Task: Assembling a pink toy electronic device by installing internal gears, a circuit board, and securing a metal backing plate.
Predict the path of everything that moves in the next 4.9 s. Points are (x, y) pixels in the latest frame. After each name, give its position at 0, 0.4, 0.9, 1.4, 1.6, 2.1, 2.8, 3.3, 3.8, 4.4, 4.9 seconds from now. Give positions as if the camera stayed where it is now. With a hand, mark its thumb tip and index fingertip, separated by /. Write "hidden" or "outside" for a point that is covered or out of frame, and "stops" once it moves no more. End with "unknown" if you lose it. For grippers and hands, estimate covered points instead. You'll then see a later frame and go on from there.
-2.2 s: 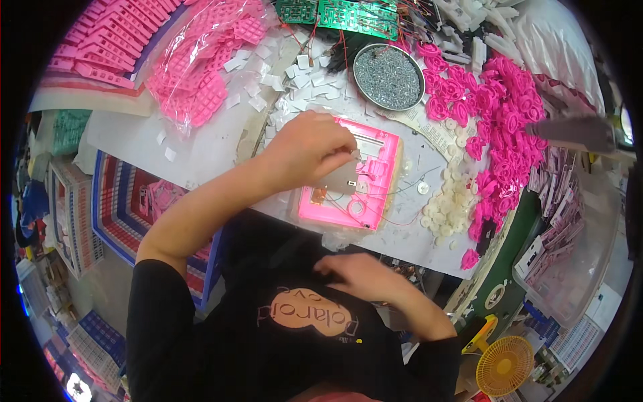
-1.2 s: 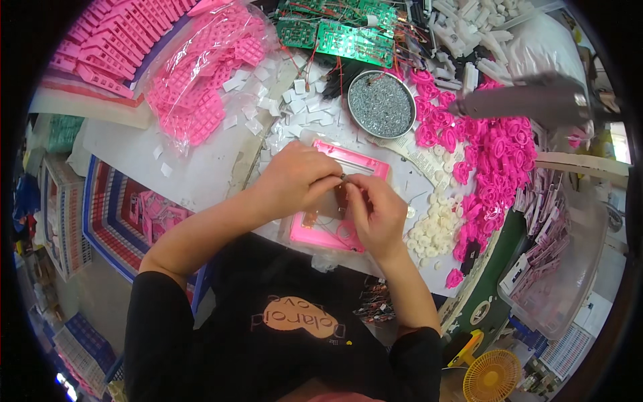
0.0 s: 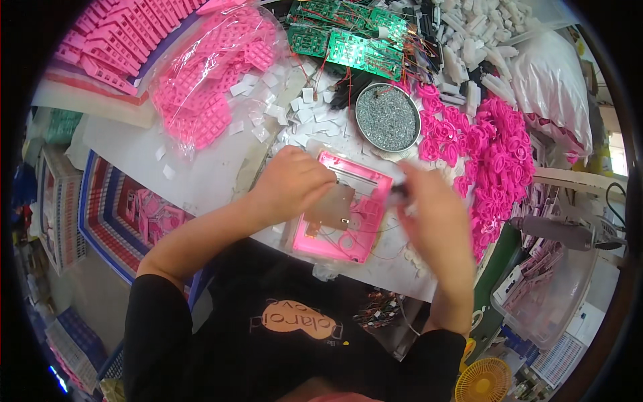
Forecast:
black and gray plastic mechanism: (399, 191) (355, 204) (356, 196) (346, 203) (346, 207) (336, 209) (342, 211) (336, 209) (334, 213) (345, 211) (342, 210)
left hand: (327, 187)/(330, 181) (329, 189)/(332, 182) (333, 184)/(335, 178) (333, 191)/(334, 184) (333, 193)/(333, 188) (329, 201)/(327, 194) (326, 199)/(328, 191) (336, 198)/(329, 190) (335, 197)/(327, 191) (334, 196)/(327, 190) (329, 196)/(325, 190)
right hand: (401, 203)/(402, 166) (357, 221)/(364, 193) (368, 214)/(374, 187) (356, 219)/(362, 186) (353, 217)/(355, 192) (347, 220)/(348, 202) (346, 222)/(349, 196) (350, 224)/(347, 201) (349, 230)/(348, 209) (371, 217)/(374, 197) (354, 224)/(359, 195)

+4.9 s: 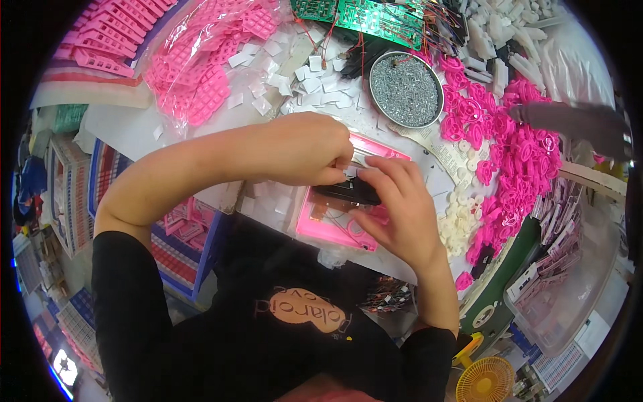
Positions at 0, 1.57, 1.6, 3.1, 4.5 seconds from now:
gray electric screwdriver: (575, 121) (575, 121) (575, 121) (550, 131) (470, 258)
left hand: (333, 175)/(329, 168) (334, 180)/(326, 172) (334, 181)/(326, 174) (418, 107)/(417, 101) (333, 207)/(336, 176)
right hand: (361, 206)/(366, 175) (353, 213)/(350, 187) (352, 214)/(349, 187) (518, 114)/(516, 69) (376, 242)/(394, 194)

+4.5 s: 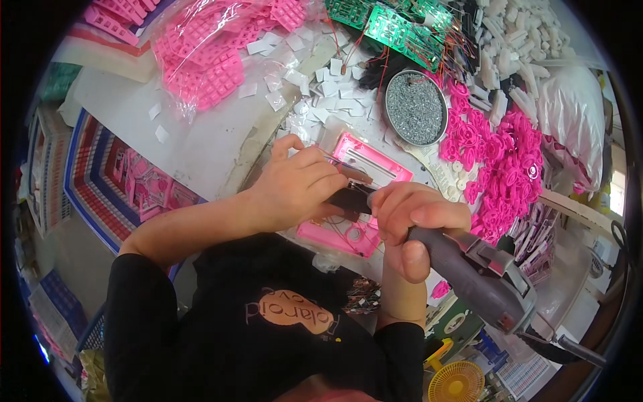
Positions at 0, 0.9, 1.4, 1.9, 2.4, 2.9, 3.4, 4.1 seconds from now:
gray electric screwdriver: (467, 271) (584, 213) (584, 213) (584, 213) (584, 213) (584, 213) (584, 213) (531, 271)
black and gray plastic mechanism: (352, 198) (356, 199) (367, 169) (367, 161) (363, 160) (361, 158) (369, 164) hidden
left hand: (334, 212)/(344, 183) (333, 209)/(344, 186) (336, 195)/(348, 148) (338, 191)/(365, 152) (331, 184)/(352, 134) (348, 164)/(358, 146) (419, 115)/(410, 108) (385, 199)/(387, 196)
right hand: (403, 255)/(422, 214) (366, 235)/(400, 154) (397, 164)/(393, 165) (380, 189)/(382, 168) (390, 187)/(384, 161) (380, 184)/(382, 157) (570, 217)/(582, 224) (480, 247)/(510, 213)

